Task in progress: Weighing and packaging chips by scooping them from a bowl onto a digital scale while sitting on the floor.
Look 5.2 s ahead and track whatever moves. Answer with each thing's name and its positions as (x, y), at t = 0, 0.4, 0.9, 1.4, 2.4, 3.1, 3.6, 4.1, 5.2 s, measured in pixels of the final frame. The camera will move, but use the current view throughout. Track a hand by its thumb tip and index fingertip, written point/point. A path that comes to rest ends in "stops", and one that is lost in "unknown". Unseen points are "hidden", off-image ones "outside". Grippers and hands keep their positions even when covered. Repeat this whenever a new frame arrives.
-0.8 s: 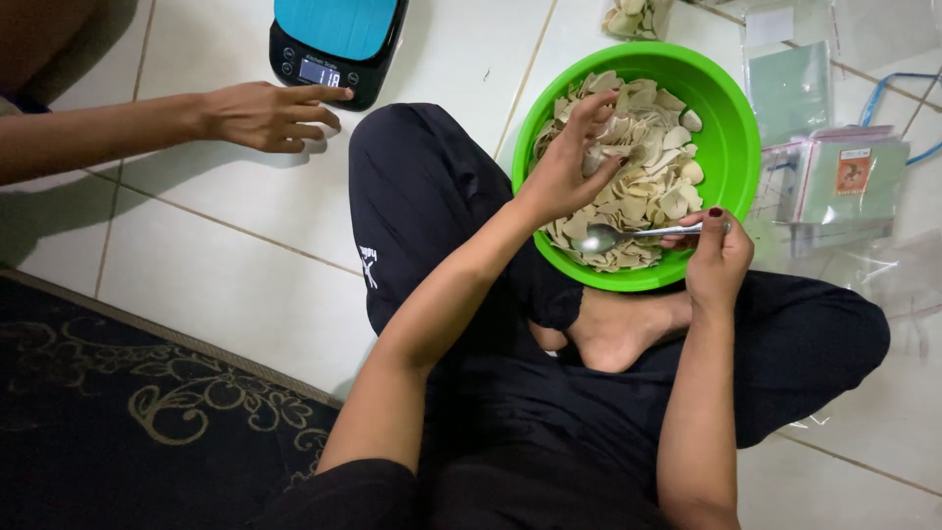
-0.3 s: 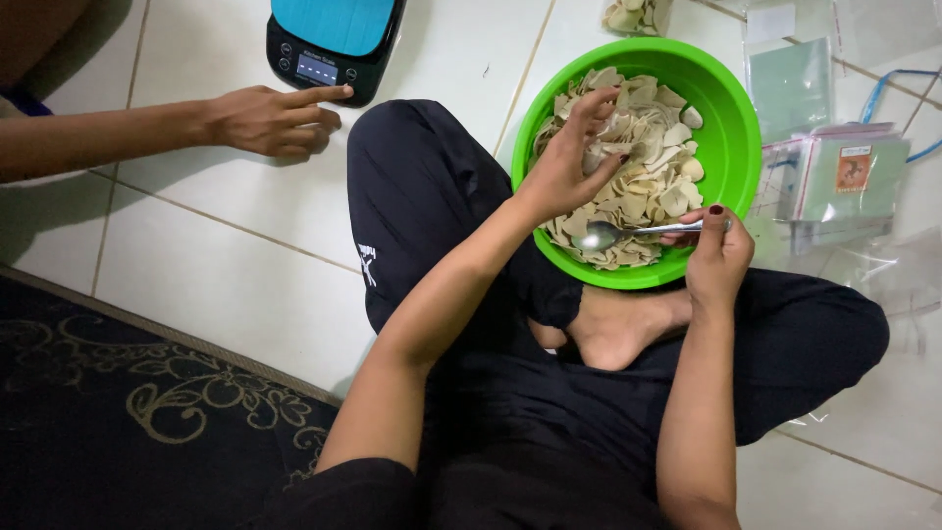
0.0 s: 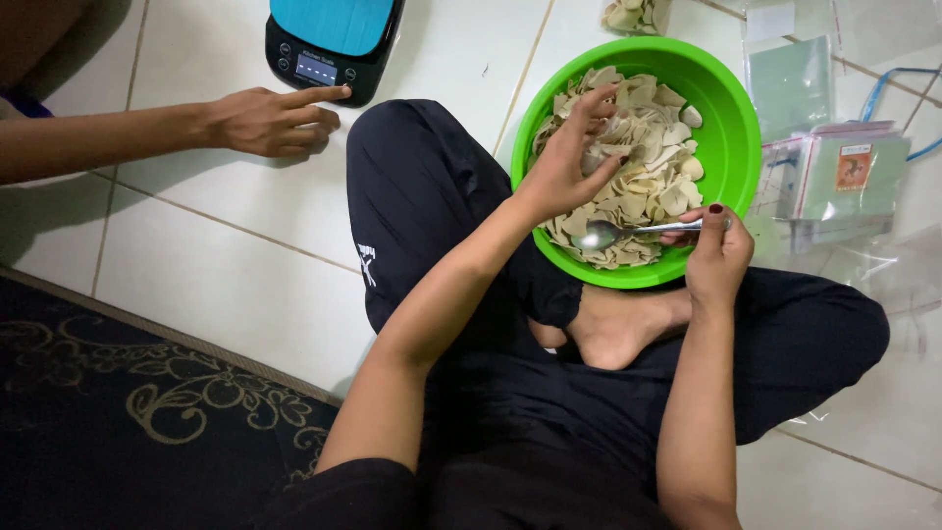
metal spoon: (648, 228) (649, 230) (658, 206) (657, 204) (644, 226) (634, 237) (661, 203) (647, 204) (693, 218)
left hand: (624, 156)/(616, 89) (626, 159)/(628, 120) (627, 162)/(633, 120) (641, 190)/(635, 119) (627, 177)/(634, 101) (633, 176)/(628, 104) (627, 164)/(613, 91) (623, 155)/(609, 103) (625, 156)/(610, 100)
right hand: (716, 204)/(685, 220) (719, 204)/(683, 221) (735, 206)/(699, 211) (731, 205)/(698, 209) (715, 208)/(682, 222) (707, 215)/(679, 229) (732, 216)/(701, 216) (714, 215)/(687, 214) (772, 225)/(737, 226)

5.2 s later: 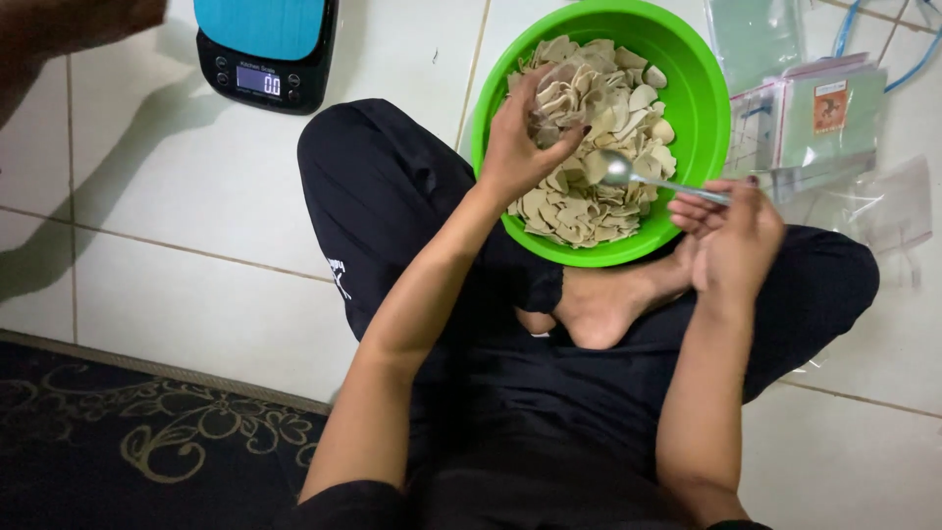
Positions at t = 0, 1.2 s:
metal spoon: (665, 184) (685, 171)
left hand: (585, 130)/(561, 72) (603, 158)/(564, 65)
right hand: (746, 182)/(710, 187) (774, 187)/(738, 184)

